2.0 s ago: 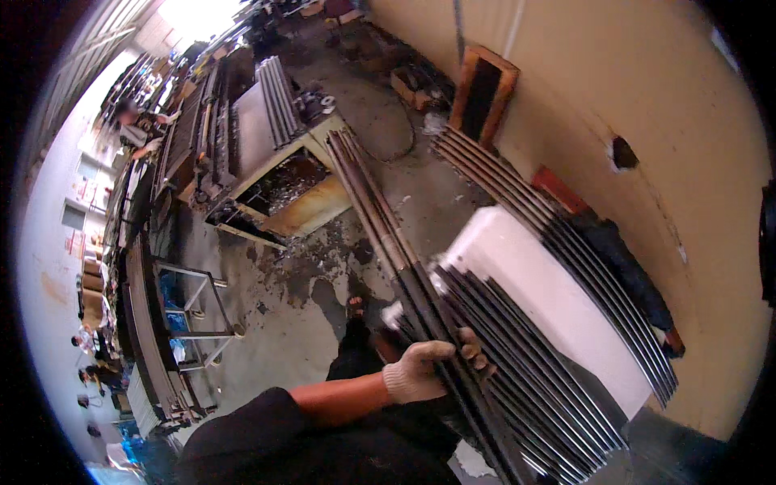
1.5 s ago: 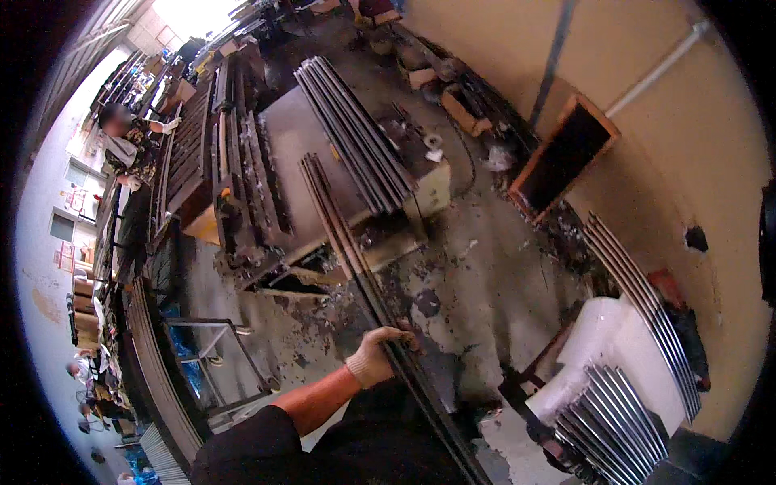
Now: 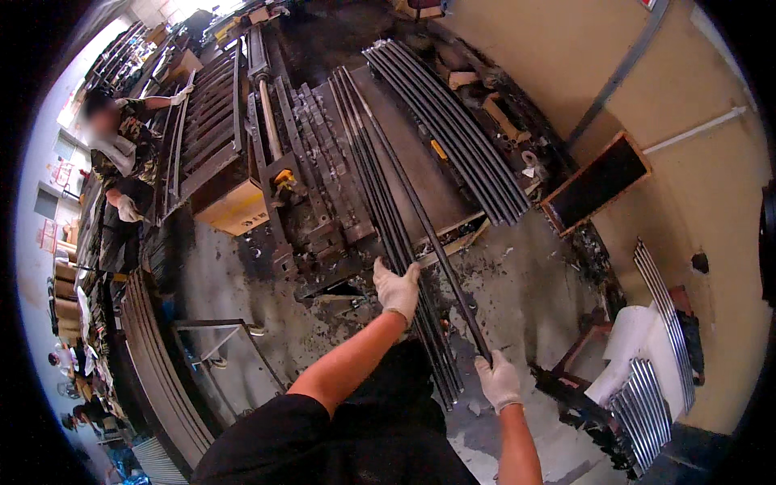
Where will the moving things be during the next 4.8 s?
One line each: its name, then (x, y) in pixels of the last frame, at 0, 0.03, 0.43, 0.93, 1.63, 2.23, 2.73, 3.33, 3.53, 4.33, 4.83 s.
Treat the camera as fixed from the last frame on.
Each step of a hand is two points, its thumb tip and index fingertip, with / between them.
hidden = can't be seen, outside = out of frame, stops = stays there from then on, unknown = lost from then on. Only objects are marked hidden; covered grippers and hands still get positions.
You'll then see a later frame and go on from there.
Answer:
long metal rod: (366, 109) (368, 111) (343, 115) (312, 254) (310, 246) (315, 253) (311, 259) (321, 255) (323, 251) (313, 234) (319, 216)
long black tube: (434, 240) (435, 243) (430, 318) (381, 397) (379, 382) (381, 385) (366, 392) (388, 382) (392, 382) (375, 370) (376, 343)
left hand: (418, 264)/(383, 259) (422, 266)/(382, 256) (419, 250)/(421, 266) (348, 321)/(349, 328) (348, 311)/(349, 317) (359, 317)/(350, 322) (342, 324)/(339, 331) (365, 323)/(358, 329) (370, 322)/(361, 328) (358, 326)/(353, 331) (371, 338)/(375, 328)
right hand: (476, 361)/(486, 360) (479, 362)/(488, 362) (454, 419)/(466, 418) (412, 461)/(423, 459) (418, 443)/(415, 448) (406, 445)/(410, 445) (389, 446)/(394, 444) (412, 441)/(424, 443) (414, 440)/(427, 441) (400, 437)/(413, 438) (389, 415)/(403, 418)

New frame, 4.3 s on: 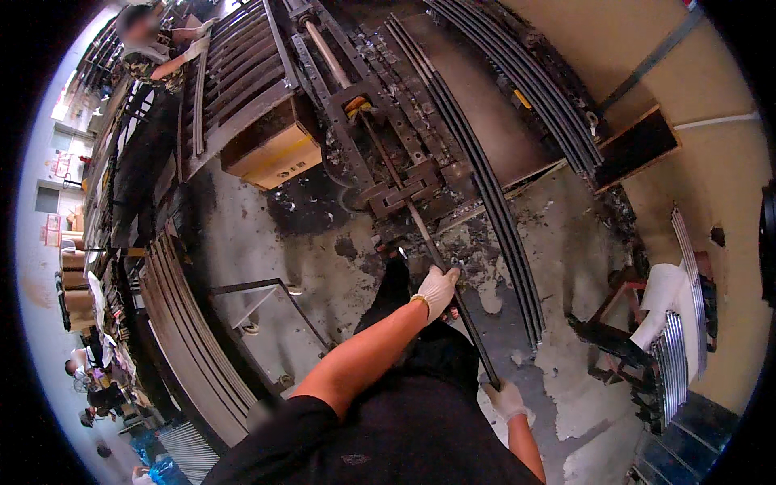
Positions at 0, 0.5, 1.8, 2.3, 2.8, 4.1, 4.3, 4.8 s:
long metal rod: (395, 176) (394, 158) (373, 131) (367, 128) (363, 124) (371, 154) (306, 106) (266, 65)
long black tube: (466, 318) (461, 291) (450, 278) (448, 276) (447, 275) (443, 336) (442, 346) (296, 161)
left hand: (458, 270)/(448, 277) (460, 285)/(458, 274) (456, 264)/(449, 273) (453, 262)/(445, 267) (451, 263)/(441, 269) (440, 248)/(445, 261) (363, 169)/(365, 179) (277, 80)/(272, 89)
right hand: (484, 386)/(492, 387) (476, 364)/(484, 367) (465, 337)/(476, 336) (464, 336)/(476, 335) (463, 336)/(476, 329) (518, 439)/(522, 449) (477, 399)/(483, 409) (301, 204)/(320, 206)

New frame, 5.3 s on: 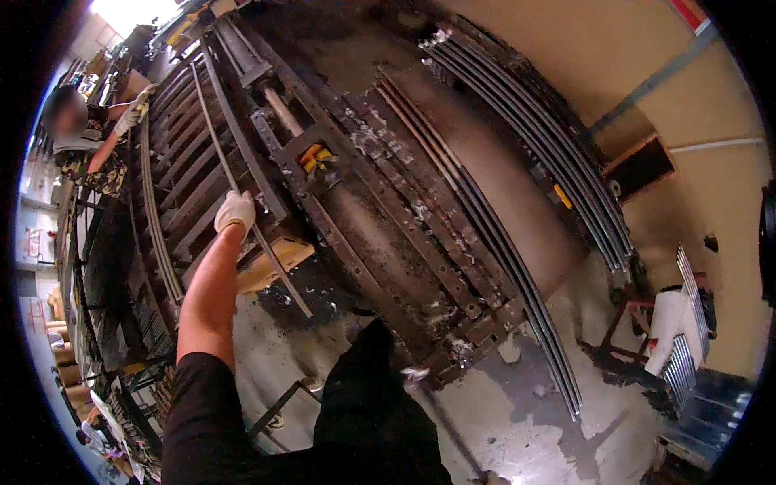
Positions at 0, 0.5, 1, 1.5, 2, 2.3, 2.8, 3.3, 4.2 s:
long black tube: (452, 434) (490, 171) (506, 153) stops
long metal rod: hidden hidden hidden (418, 115) (424, 123) (479, 244) (450, 335) (452, 336) (441, 327)
long black tube: hidden hidden hidden (524, 253) (522, 308) (534, 379) (522, 426) (521, 420) (508, 421)
left hand: (243, 196)/(233, 203) (282, 234)/(269, 220) (404, 363)/(400, 342) (547, 331)/(534, 297) (535, 267)/(507, 271) (553, 374)/(544, 371) (517, 407)/(510, 410) (503, 392)/(498, 392) (502, 399)/(492, 399)
right hand: (477, 475)/(485, 472) (510, 207)/(518, 187) (556, 308)/(566, 302) (571, 359)/(578, 354) (547, 417)/(558, 408) (542, 441)/(547, 437) (538, 459)/(542, 448) (543, 456)/(545, 448) (523, 452)/(527, 446)

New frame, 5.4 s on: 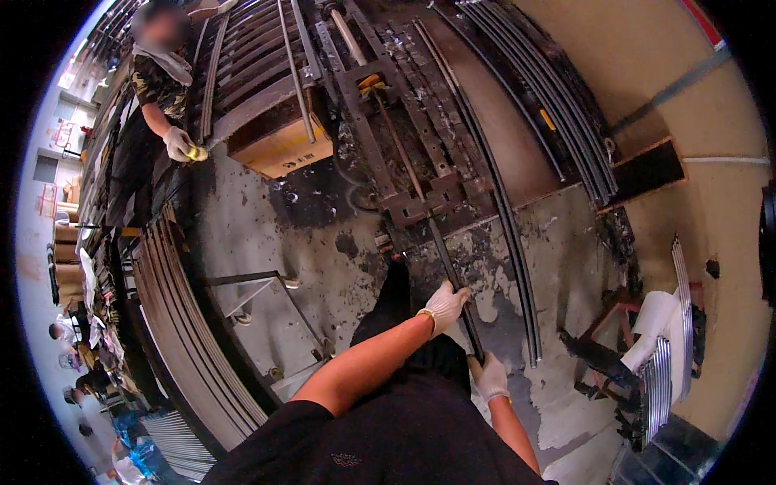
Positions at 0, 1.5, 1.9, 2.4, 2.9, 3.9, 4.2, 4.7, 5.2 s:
long metal rod: (403, 155) (389, 123) (396, 124) (387, 116) (386, 131) (319, 74) (294, 62) (292, 66) (288, 85)
long black tube: (458, 297) (457, 281) (461, 283) (455, 277) (451, 307) (406, 298) (321, 169) (323, 189) (486, 288)
left hand: (464, 293)/(460, 292) (470, 286)/(460, 289) (472, 288)/(463, 290) (469, 282)/(461, 285) (444, 253)/(450, 260) (341, 83)/(344, 94) (303, 71)/(298, 80) (297, 74)/(288, 67) (300, 74)/(287, 67)
right hand: (471, 358)/(479, 358) (470, 349)/(479, 349) (471, 350)/(481, 351) (469, 347)/(479, 343) (468, 374)/(477, 375) (430, 354)/(439, 365) (326, 204)/(345, 215) (336, 235)/(353, 241) (483, 348)/(493, 349)

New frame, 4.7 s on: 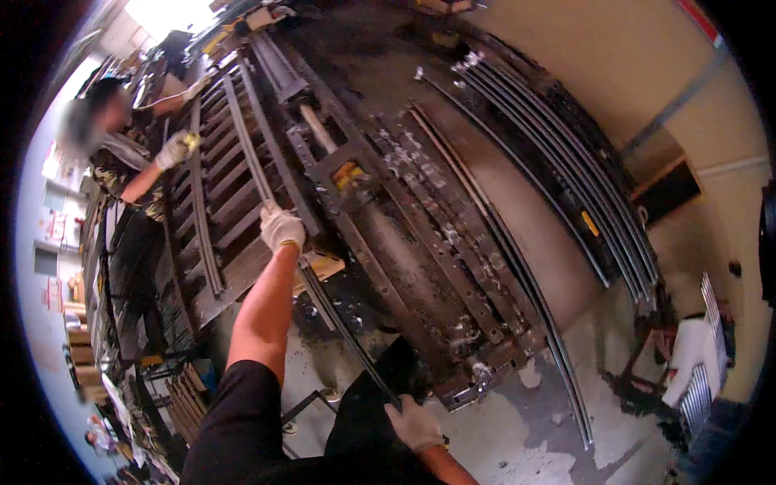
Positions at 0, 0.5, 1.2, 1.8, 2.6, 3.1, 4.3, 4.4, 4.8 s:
long metal rod: (273, 209) (275, 224) (299, 220) stops
long black tube: (352, 339) (538, 405) (525, 179) stops
long metal rod: hidden hidden hidden (452, 153) (475, 346) (462, 349) (461, 342) (459, 338) (449, 322)
long black tube: hidden hidden hidden (545, 291) (537, 447) (528, 442) (533, 440) (528, 437) (516, 422)
left hand: (281, 211)/(267, 202) (284, 211)/(266, 200) (410, 318)/(387, 274) (558, 335)/(546, 314) (537, 421)/(533, 415) (511, 404)/(505, 405) (524, 411)/(515, 413) stops
right hand: (388, 407)/(403, 400) (544, 470)/(552, 466) (560, 264)/(564, 247) (582, 383)/(588, 381) (545, 479)/(549, 476) (550, 476)/(547, 473) (545, 473)/(548, 468) (540, 474)/(544, 470) (535, 468)/(540, 461)

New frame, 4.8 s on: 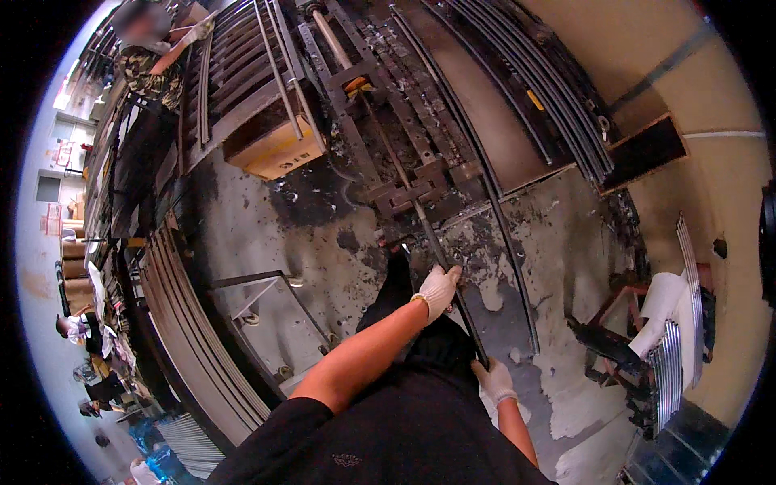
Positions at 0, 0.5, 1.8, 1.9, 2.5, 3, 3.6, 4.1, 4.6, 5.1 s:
long metal rod: (394, 160) (388, 144) (371, 117) (375, 116) (366, 109) (372, 119) (373, 139) (282, 66) (273, 65) (275, 76)
long black tube: (455, 291) (453, 280) (451, 274) (455, 274) (449, 268) (446, 279) (384, 224) (334, 181) (310, 168) (416, 339)
left hand: (459, 269)/(451, 275) (467, 275)/(458, 279) (466, 280)/(456, 280) (467, 287)/(459, 279) (462, 272)/(452, 278) (442, 248)/(447, 256) (437, 246)/(439, 258) (297, 76)/(295, 82) (282, 70)/(273, 70) (279, 68)/(273, 66)
right hand: (474, 362)/(482, 361) (468, 346)/(477, 348) (467, 340)/(478, 340) (469, 340)/(479, 340) (466, 337)/(478, 327) (464, 351)/(473, 352) (502, 443)/(503, 451) (363, 257)/(381, 257) (325, 224)/(344, 224) (432, 397)/(440, 410)

